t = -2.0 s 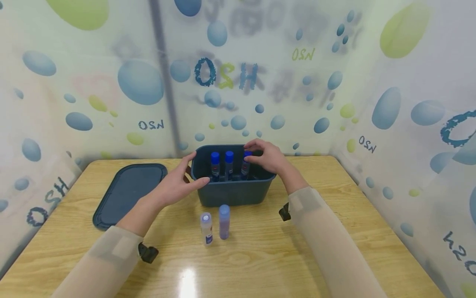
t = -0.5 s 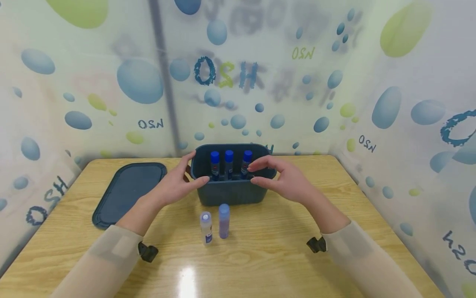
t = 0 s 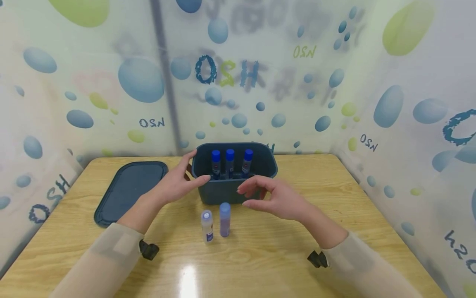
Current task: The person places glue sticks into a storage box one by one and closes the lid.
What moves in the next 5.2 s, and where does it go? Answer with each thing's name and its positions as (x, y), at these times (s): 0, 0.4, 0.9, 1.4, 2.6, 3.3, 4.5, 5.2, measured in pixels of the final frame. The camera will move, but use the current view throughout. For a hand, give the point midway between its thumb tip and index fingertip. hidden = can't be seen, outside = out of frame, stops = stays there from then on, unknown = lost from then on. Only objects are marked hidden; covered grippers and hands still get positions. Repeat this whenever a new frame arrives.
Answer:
lavender glue stick with light blue cap: (225, 219) (225, 219) (224, 220) (226, 220) (239, 179) (237, 153) (217, 168) (216, 173)
right hand: (238, 199) (225, 210) (220, 213) (222, 213) (237, 170) (234, 142) (214, 162) (213, 167)

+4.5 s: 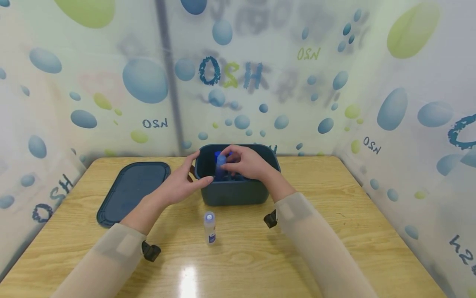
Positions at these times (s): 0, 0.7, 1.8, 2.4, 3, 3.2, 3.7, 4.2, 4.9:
clear white glue stick with blue label: (210, 228) (210, 228) (210, 228) (210, 228) (210, 228) (210, 227) (210, 228) (219, 219) (239, 175)
right hand: (217, 163) (216, 168) (217, 155) (214, 181) (206, 217) (204, 221) (204, 221) (214, 213) (237, 165)

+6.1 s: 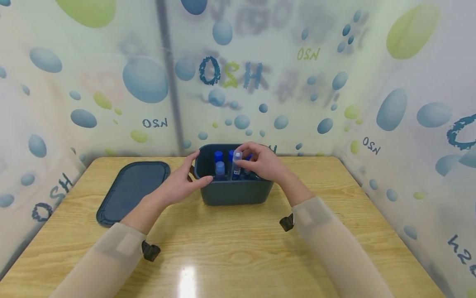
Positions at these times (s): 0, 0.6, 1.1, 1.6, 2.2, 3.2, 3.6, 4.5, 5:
left hand: (201, 164) (201, 164) (201, 164) (201, 164) (201, 164) (201, 164) (201, 164) (201, 164) (192, 158)
right hand: (231, 159) (231, 168) (231, 168) (231, 167) (231, 165) (256, 146) (273, 156) (270, 166) (270, 166)

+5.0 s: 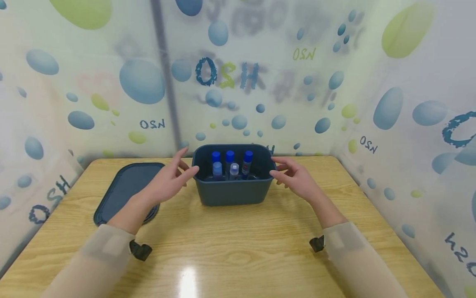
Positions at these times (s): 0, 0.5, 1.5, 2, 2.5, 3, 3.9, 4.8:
dark blue storage box lid: (129, 192) (129, 192) (129, 192) (129, 192) (132, 195) (129, 192) (132, 187) (141, 159)
left hand: (188, 158) (135, 178) (97, 206) (95, 205) (94, 204) (94, 193) (101, 189) (113, 163)

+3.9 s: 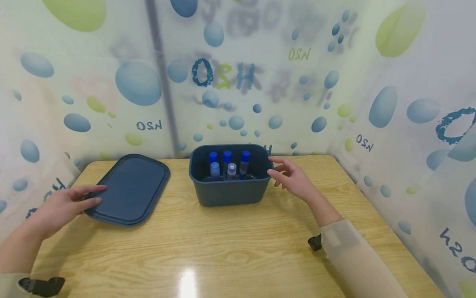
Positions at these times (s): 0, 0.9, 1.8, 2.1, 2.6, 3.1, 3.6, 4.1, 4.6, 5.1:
dark blue storage box lid: (129, 189) (138, 160) (172, 132) (187, 126) (212, 123) (229, 130) (235, 134) (235, 136) (232, 142) (232, 150)
left hand: (99, 191) (109, 165) (144, 134) (160, 128) (185, 123) (202, 127) (207, 132) (207, 137) (202, 140) (196, 156)
right hand: (265, 165) (265, 165) (265, 165) (265, 165) (264, 165) (270, 152) (270, 129) (266, 133) (266, 142) (267, 153)

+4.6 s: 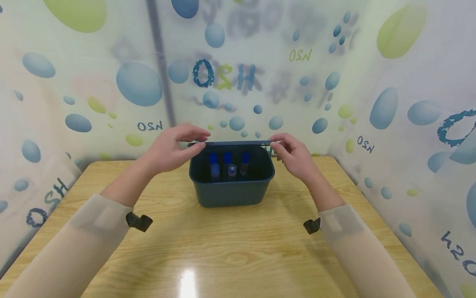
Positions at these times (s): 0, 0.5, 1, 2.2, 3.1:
dark blue storage box lid: (233, 143) (233, 151) (232, 157) (232, 161) (232, 163)
left hand: (202, 141) (196, 157) (196, 172) (196, 182) (192, 162)
right hand: (267, 143) (268, 155) (265, 169) (264, 176) (263, 163)

